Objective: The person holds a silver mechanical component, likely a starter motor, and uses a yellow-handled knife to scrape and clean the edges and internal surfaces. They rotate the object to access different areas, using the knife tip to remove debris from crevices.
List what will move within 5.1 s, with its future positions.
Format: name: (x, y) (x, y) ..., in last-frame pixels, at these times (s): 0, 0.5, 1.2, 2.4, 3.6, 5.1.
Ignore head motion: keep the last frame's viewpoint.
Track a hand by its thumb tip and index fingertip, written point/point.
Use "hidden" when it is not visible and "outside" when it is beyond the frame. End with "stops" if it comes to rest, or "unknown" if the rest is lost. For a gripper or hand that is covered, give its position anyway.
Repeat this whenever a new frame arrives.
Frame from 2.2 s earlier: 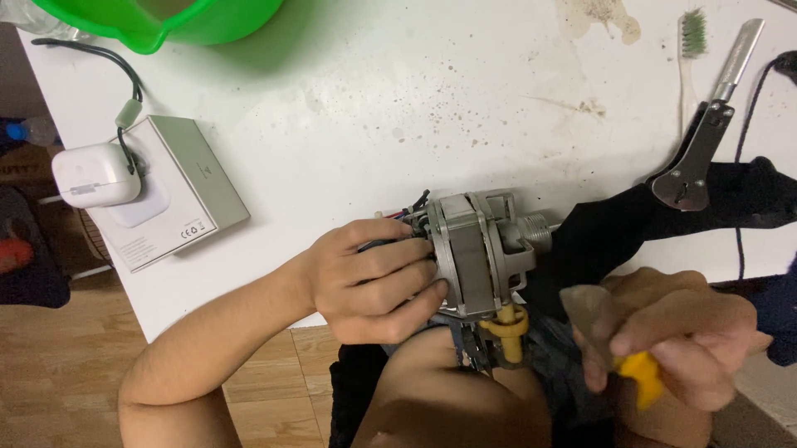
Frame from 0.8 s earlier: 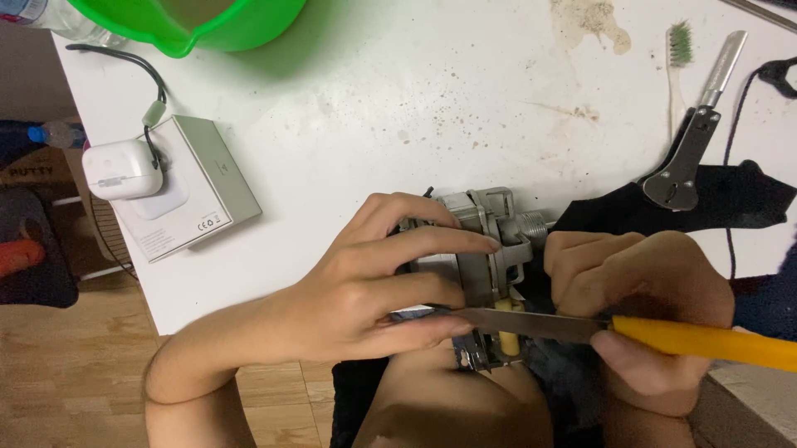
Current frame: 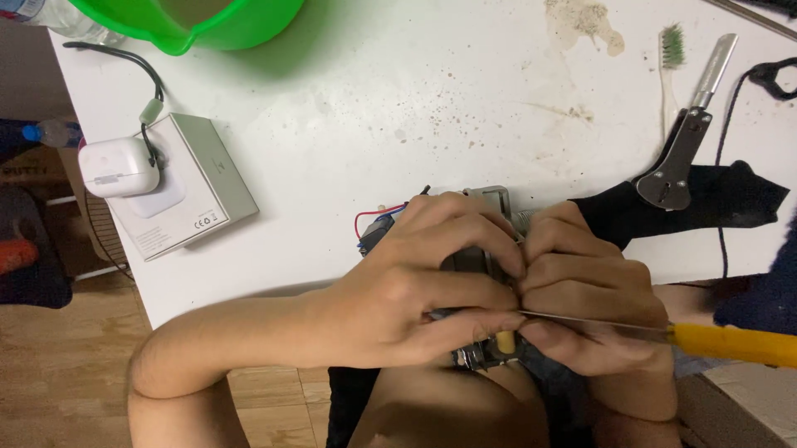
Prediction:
silver electric motor: (468, 259) (463, 246) stops
yellow-handled knife: (663, 333) (649, 301) (645, 290) stops
left hand: (513, 318)/(521, 310) (476, 259)/(499, 226) (476, 279)/(498, 222) stops
right hand: (522, 325)/(522, 313) (544, 289)/(537, 290) (545, 283)/(525, 284) (537, 280)/(516, 287) stops

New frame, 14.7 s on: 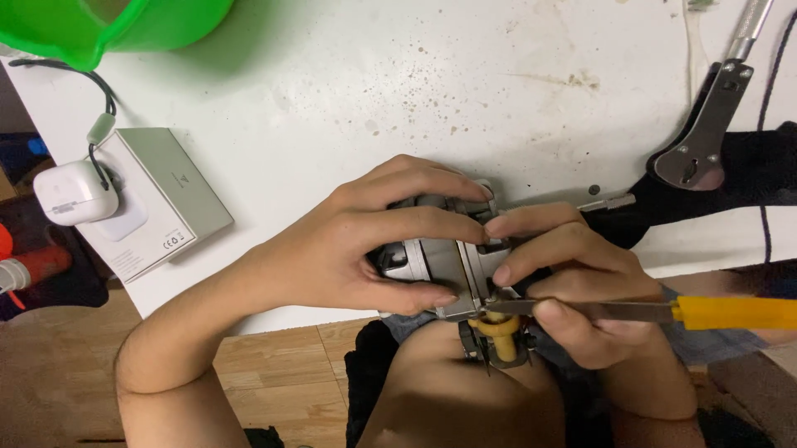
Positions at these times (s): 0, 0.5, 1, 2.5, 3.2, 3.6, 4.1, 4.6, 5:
yellow-handled knife: (670, 312) (663, 319) (665, 323) (662, 321) (653, 327) (661, 320) (659, 334) (659, 341) (659, 349)
left hand: (456, 300)/(483, 236) (456, 300)/(482, 234) (456, 300)/(483, 237) (457, 300)/(482, 234) (457, 299)/(484, 234) (457, 299)/(482, 235) (457, 298)/(485, 234) (458, 299)/(485, 235) (454, 281)/(485, 239)
right hand: (542, 308)/(517, 309) (536, 313)/(517, 313) (539, 310)/(520, 308) (537, 309)/(516, 307) (532, 309)/(514, 303) (538, 310)/(521, 306) (544, 313)/(522, 304) (543, 322)/(521, 308) (551, 332)/(528, 315)

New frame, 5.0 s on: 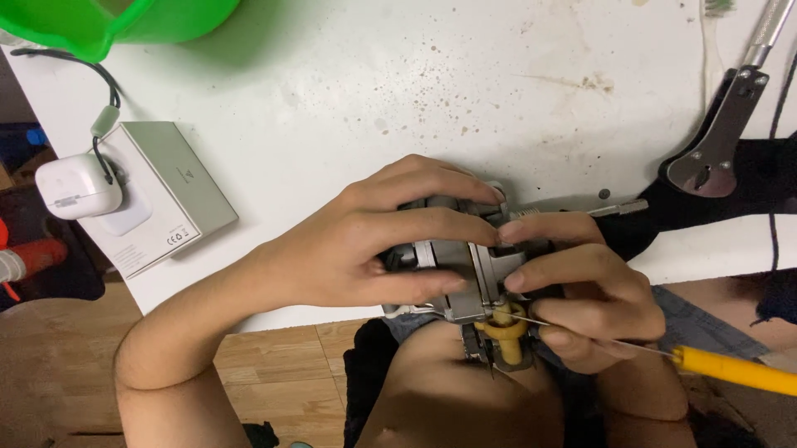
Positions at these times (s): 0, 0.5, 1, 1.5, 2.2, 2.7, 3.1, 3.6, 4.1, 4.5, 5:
silver electric motor: (456, 260) (457, 264) (459, 264) (458, 264) (454, 263) (454, 260) (452, 265) (450, 271) (453, 301) (470, 301) (463, 300)
yellow-handled knife: (669, 355) (641, 394) (643, 398) (655, 390) (516, 378) (569, 403) (561, 410) (589, 432) (664, 432) (669, 434) (745, 435)
left hand: (464, 283)/(495, 241) (454, 252)/(497, 233) (452, 252)/(494, 238) (454, 250)/(495, 234) (449, 249)/(491, 234) (448, 250)/(489, 235) (444, 256)/(485, 242) (445, 262)/(485, 249) (452, 268)/(498, 251) (467, 265)/(500, 239) (392, 257)/(452, 224)
right hand: (559, 336)/(535, 318) (537, 341)/(530, 329) (542, 348)/(527, 328) (543, 347)/(531, 326) (511, 332)/(509, 336) (513, 336)/(523, 320) (500, 353)/(511, 323) (496, 365)/(499, 346) (560, 396)/(538, 357) (566, 395)/(547, 366) (613, 378)/(582, 343)

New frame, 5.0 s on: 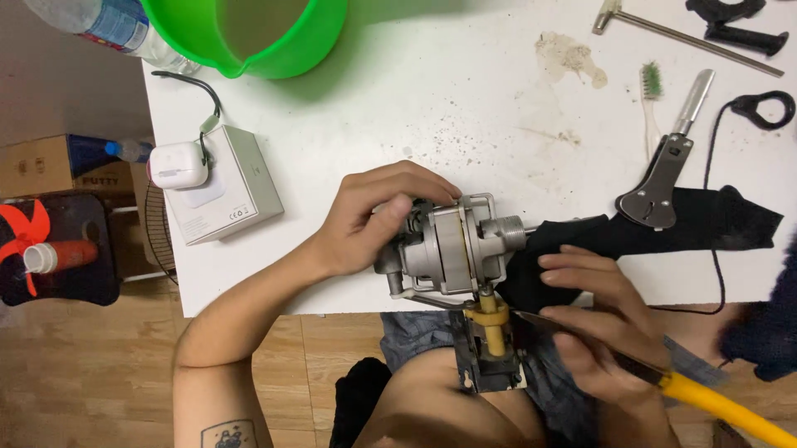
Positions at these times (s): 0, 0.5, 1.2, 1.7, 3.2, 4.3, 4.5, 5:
silver electric motor: (452, 251) (439, 237) (433, 242) (432, 250) (454, 237) (451, 250) (447, 248) (439, 251)
yellow-handled knife: (660, 380) (589, 307) (523, 285) (523, 341) (623, 381) (592, 366) (545, 327) (490, 333)
left hand: (407, 202)/(450, 204) (403, 237)/(446, 211) (413, 230)/(438, 211) (416, 231)/(439, 206) (412, 297)/(453, 251) (407, 277)/(437, 246) stops
right hand: (565, 338)/(543, 314) (524, 262)/(474, 239) (467, 217)/(436, 216) (477, 257)/(449, 236) (603, 353)/(520, 332) (563, 320)/(487, 263) (513, 265)/(466, 224) (461, 270)/(446, 211)

